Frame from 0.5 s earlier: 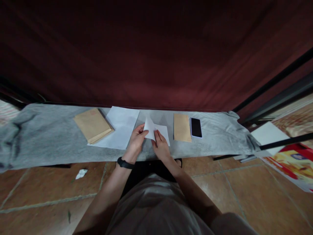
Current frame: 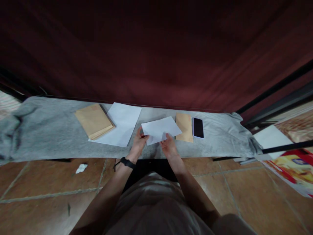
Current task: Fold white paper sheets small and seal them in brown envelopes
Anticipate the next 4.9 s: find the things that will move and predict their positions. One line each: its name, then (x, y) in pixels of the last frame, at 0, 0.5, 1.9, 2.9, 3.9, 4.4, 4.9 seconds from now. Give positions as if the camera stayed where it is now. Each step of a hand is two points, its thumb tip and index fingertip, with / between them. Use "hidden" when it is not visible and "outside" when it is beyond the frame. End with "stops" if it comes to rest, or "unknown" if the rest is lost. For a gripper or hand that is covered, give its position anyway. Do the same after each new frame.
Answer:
folded white paper sheet: (160, 130) (155, 134) stops
left hand: (149, 135)/(144, 127) (144, 136)/(143, 128) (151, 139)/(150, 130) (153, 134)/(148, 126) (152, 153)/(147, 140) (151, 155)/(150, 142) (147, 157)/(143, 144)
right hand: (168, 133)/(161, 132) (162, 139)/(161, 133) (155, 134)/(155, 127) (160, 136)/(163, 129) (164, 151)/(167, 141) (163, 151)/(165, 142) (166, 150)/(169, 141)

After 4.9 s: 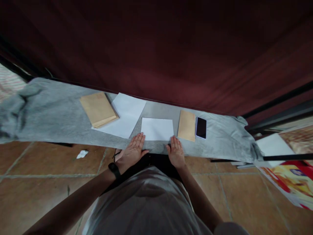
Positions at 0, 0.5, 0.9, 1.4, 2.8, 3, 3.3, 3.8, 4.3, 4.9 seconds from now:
left hand: (148, 150)/(145, 137) (161, 143)/(160, 133) (160, 134)/(158, 125) (156, 129)/(157, 121) (154, 135)/(153, 126) (154, 135)/(152, 126) (154, 135)/(152, 126) (153, 136)/(153, 128) (156, 140)/(156, 131) (154, 147)/(156, 136)
right hand: (168, 146)/(172, 138) (166, 146)/(172, 138) (167, 145)/(172, 137) (157, 127)/(158, 122) (169, 135)/(174, 129) (170, 135)/(174, 130) (172, 135)/(174, 132) (171, 136)/(170, 137) (172, 137)/(173, 134) (155, 147)/(158, 137)

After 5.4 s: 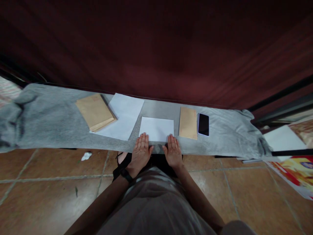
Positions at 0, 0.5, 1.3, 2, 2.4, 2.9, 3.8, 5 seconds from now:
folded white paper sheet: (157, 129) (157, 129) (157, 129) (157, 129) (157, 129) (157, 129) (158, 129) (150, 119)
left hand: (152, 147)/(148, 136) (156, 141)/(156, 131) (150, 137)/(145, 128) (155, 133)/(152, 124) (152, 131)/(147, 123) (157, 130)/(157, 122) (151, 129)/(147, 122) (145, 125)/(150, 124)
right hand: (163, 147)/(168, 137) (160, 141)/(162, 132) (163, 140)/(168, 131) (160, 134)/(164, 125) (163, 132)/(168, 125) (159, 128)/(159, 121) (167, 132)/(172, 125) (171, 128)/(171, 125)

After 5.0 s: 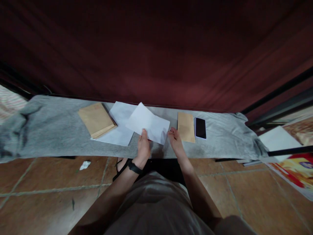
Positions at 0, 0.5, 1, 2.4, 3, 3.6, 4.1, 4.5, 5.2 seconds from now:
folded white paper sheet: (149, 124) (154, 133) stops
left hand: (144, 130)/(149, 129) (156, 144)/(158, 146) (158, 147)/(157, 137) (157, 137)/(157, 129) (154, 134)/(152, 126) (155, 133)/(154, 126) (155, 134)/(154, 126) (154, 140)/(155, 132) (155, 146)/(156, 137)
right hand: (169, 132)/(169, 129) (170, 139)/(171, 132) (166, 139)/(165, 133) (160, 137)/(161, 130) (157, 133)/(160, 126) (160, 133)/(161, 126) (159, 133)/(161, 126) (165, 139)/(167, 132) (170, 140)/(169, 141)

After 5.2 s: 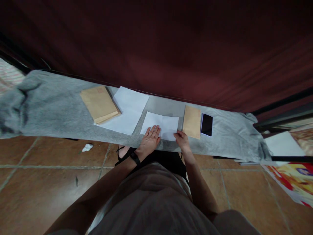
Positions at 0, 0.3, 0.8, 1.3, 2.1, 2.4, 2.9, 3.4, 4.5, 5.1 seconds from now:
left hand: (160, 138)/(161, 129) (160, 139)/(161, 130) (161, 140)/(161, 131) (157, 133)/(158, 136) (152, 133)/(154, 132) (150, 132)/(151, 132) (149, 131)/(149, 124) (150, 131)/(151, 126) (156, 134)/(154, 124) (163, 136)/(164, 127)
right hand: (175, 134)/(174, 134) (175, 135)/(175, 134) (174, 132)/(175, 127) (167, 132)/(170, 125) (171, 134)/(171, 132) (171, 133)/(171, 135) (172, 133)/(171, 133) (164, 135)/(165, 128) (160, 137)/(161, 128) (167, 138)/(169, 129)

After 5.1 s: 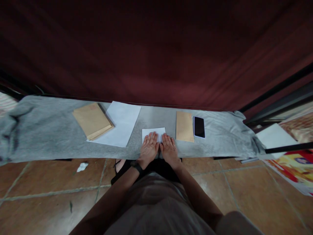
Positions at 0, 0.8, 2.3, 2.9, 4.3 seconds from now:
left hand: (157, 144)/(157, 135) (153, 140)/(152, 131) (160, 144)/(157, 136) (162, 144)/(160, 135) (146, 139)/(144, 134)
right hand: (161, 145)/(162, 136) (158, 139)/(159, 131) (166, 138)/(167, 132) (165, 136)/(162, 137) (165, 136)/(165, 131)

